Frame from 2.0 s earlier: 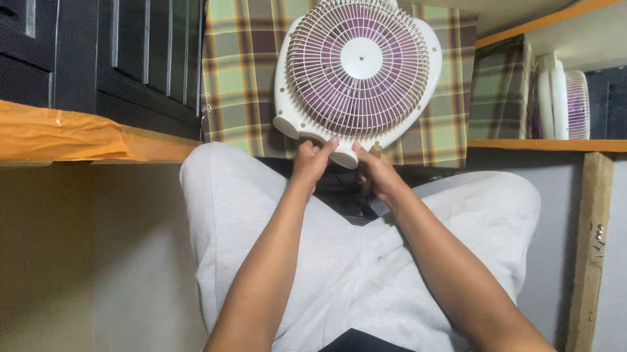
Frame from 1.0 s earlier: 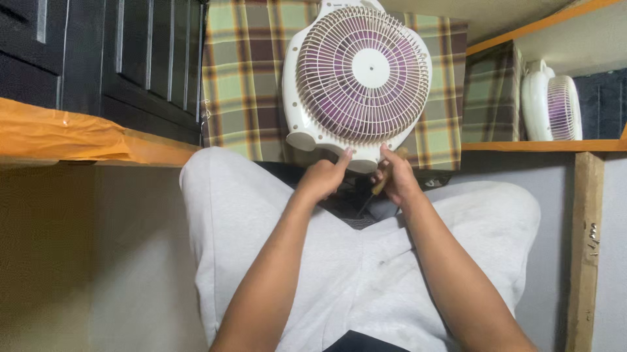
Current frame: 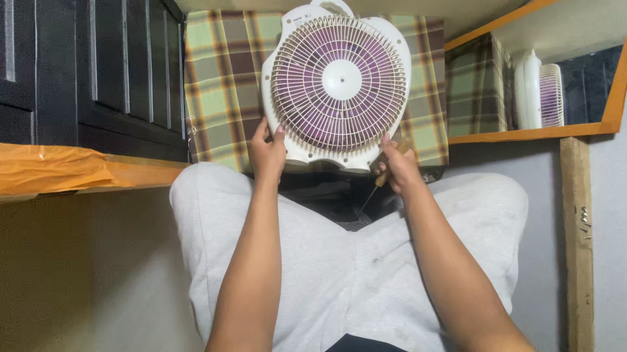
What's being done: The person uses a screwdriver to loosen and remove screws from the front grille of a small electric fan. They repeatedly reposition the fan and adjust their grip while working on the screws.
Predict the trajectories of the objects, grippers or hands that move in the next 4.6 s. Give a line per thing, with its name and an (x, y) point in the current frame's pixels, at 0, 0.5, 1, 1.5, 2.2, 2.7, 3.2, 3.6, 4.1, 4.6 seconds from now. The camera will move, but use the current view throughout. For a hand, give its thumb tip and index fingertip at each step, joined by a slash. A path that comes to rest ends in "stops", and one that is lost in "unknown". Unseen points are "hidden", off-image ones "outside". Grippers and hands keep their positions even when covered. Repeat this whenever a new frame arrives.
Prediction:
wooden-handled screwdriver: (381, 179) (385, 176) (400, 168) (475, 136) (422, 132) (432, 138) (432, 138) (432, 138) (432, 138) (415, 132)
small metal screw: hidden hidden hidden hidden hidden hidden hidden hidden (444, 194) (318, 152)
left hand: (281, 128)/(267, 118) (282, 128)/(269, 120) (283, 129)/(264, 119) (283, 129)/(266, 117) (297, 129)/(283, 112) (551, 208)/(556, 199) (571, 205)/(571, 202) (582, 198)/(574, 193) (443, 191)/(440, 190) (314, 152)/(317, 148)
right hand: (383, 137)/(380, 147) (382, 133)/(379, 144) (405, 126)/(410, 127) (503, 137)/(513, 140) (427, 143)/(439, 142) (574, 230)/(563, 214) (562, 239)/(549, 210) (561, 231)/(541, 204) (463, 175)/(461, 166) (416, 160)/(430, 155)

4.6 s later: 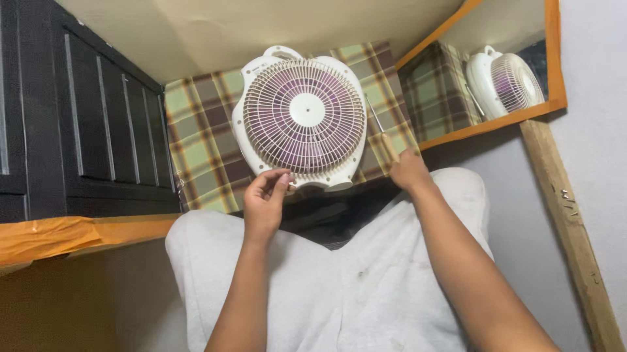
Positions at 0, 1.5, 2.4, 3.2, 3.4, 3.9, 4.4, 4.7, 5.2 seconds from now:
wooden-handled screwdriver: (385, 137) (412, 152) (410, 151) (407, 150) (406, 152) (413, 150) (434, 156) (426, 152) (406, 152)
small metal screw: (291, 176) (334, 178) (335, 177) (333, 176) (333, 177) (339, 178) (353, 176) (351, 168) (346, 163)
left hand: (287, 177)/(290, 173) (331, 181)/(329, 176) (333, 182)/(331, 177) (331, 181)/(331, 176) (332, 181)/(330, 173) (340, 191)/(327, 166) (321, 171)/(284, 134) (324, 178)/(282, 131) (327, 181)/(285, 134)
right hand: (393, 161)/(405, 154) (453, 130)/(453, 123) (451, 129)/(451, 123) (447, 128)/(446, 123) (447, 129)/(444, 126) (457, 128)/(454, 126) (476, 139)/(481, 137) (456, 141)/(468, 133) (423, 151)/(437, 140)

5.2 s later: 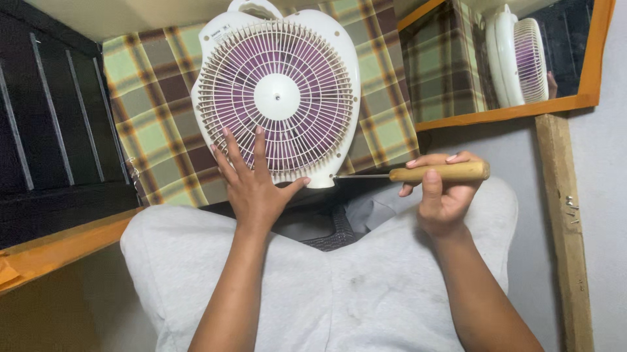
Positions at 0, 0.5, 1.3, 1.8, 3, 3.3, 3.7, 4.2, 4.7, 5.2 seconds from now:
wooden-handled screwdriver: (409, 175) (400, 176) (366, 176) (361, 175) (359, 182) (359, 186) (359, 179) stops
right hand: (429, 171)/(447, 161) (414, 175)/(435, 164) (361, 190)/(393, 169) (366, 190)/(379, 178) (380, 197)/(397, 182) (356, 207)/(383, 191) (377, 198)/(388, 181) (388, 190)/(399, 177) (383, 195)/(387, 172) (381, 193)/(383, 174)

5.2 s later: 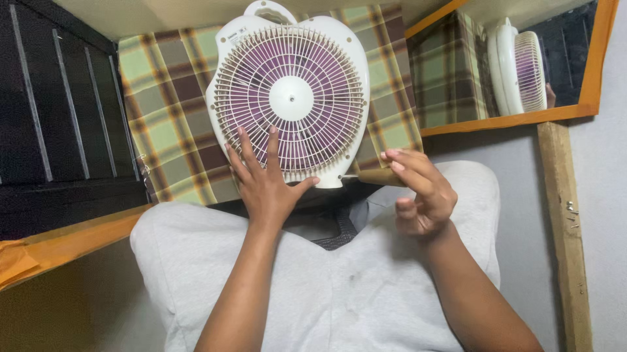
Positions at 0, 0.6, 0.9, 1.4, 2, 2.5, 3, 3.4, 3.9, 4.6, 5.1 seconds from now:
wooden-handled screwdriver: (374, 177) (374, 184) (377, 188) (367, 190) (371, 184) (370, 189) (370, 183) (374, 182) (371, 185) (347, 198) (353, 208)
left hand: (320, 184)/(274, 128) (319, 184)/(275, 128) (320, 184)/(275, 128) (319, 184)/(275, 128) (320, 184)/(275, 128) (318, 184)/(274, 129) (318, 183)/(275, 129) (283, 184)/(232, 188) (336, 177)/(335, 183) (321, 183)/(322, 181) (314, 186)/(316, 183)
right hand: (392, 188)/(394, 170) (383, 200)/(388, 176) (381, 196)/(399, 177) (371, 201)/(391, 182) (374, 192)/(393, 176) (371, 206)/(398, 187) (370, 193)/(396, 179) (382, 184)/(397, 173) (376, 185)/(401, 171) (353, 199)/(368, 187) (362, 217)/(377, 204)

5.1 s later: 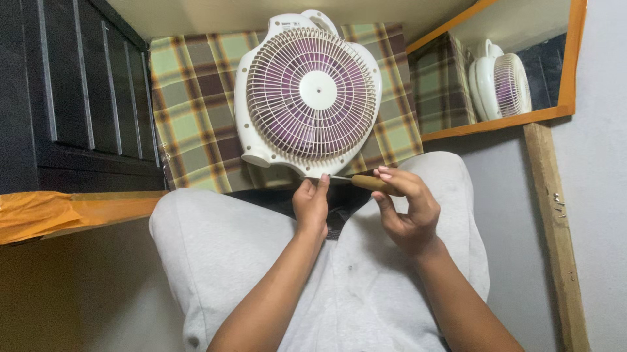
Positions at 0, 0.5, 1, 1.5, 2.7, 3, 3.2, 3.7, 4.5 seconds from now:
wooden-handled screwdriver: (366, 182) (345, 194) (326, 180) (328, 181) (331, 166) (328, 164) (324, 166) (336, 166) (333, 159)
left hand: (324, 178)/(325, 176) (302, 173)/(304, 170) (291, 170)/(294, 166) (291, 171)/(286, 167) (292, 171)/(286, 168) (291, 171)/(284, 169) (292, 171)/(284, 169) (291, 170)/(284, 168) (302, 181)/(260, 166)
right hand: (374, 192)/(389, 176) (337, 207)/(361, 192) (327, 195)/(334, 174) (315, 196)/(344, 175) (330, 184)/(344, 161) (338, 184)/(333, 163) (326, 184)/(324, 171) (322, 192)/(335, 165) (330, 178)/(337, 160)

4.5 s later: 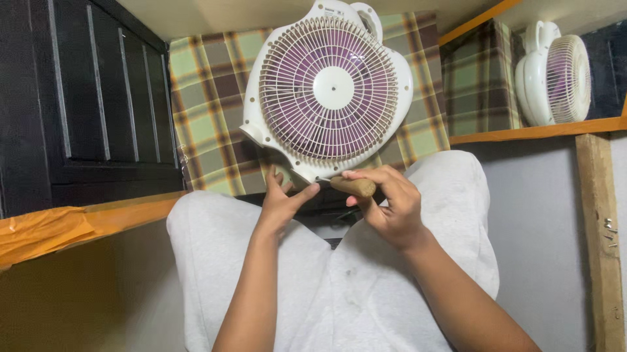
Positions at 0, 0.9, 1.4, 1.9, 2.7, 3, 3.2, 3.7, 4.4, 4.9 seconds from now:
white fan with purple blades: (331, 93) (330, 94) (329, 95) (328, 100) (328, 100) (328, 100) (327, 103) (332, 101) (322, 103) (317, 105)
wooden-handled screwdriver: (345, 185) (328, 200) (353, 205) (449, 156) (421, 127) (411, 128) stops
left hand: (316, 186)/(275, 166) (320, 182)/(302, 170) (303, 189)/(294, 175) (294, 179)/(288, 176) (301, 188)/(295, 181) (276, 169)/(229, 166) (258, 150)/(234, 137) (281, 164)/(248, 147) (262, 148)/(273, 145) (263, 153)/(259, 157)
right hand: (344, 192)/(351, 174) (336, 200)/(360, 184) (372, 207)/(403, 185) (518, 159)/(498, 155) (413, 151)/(423, 150) (400, 159)/(404, 148) (389, 163)/(392, 150) (345, 180)/(348, 174) (372, 164)/(364, 162) (367, 164)/(358, 161)

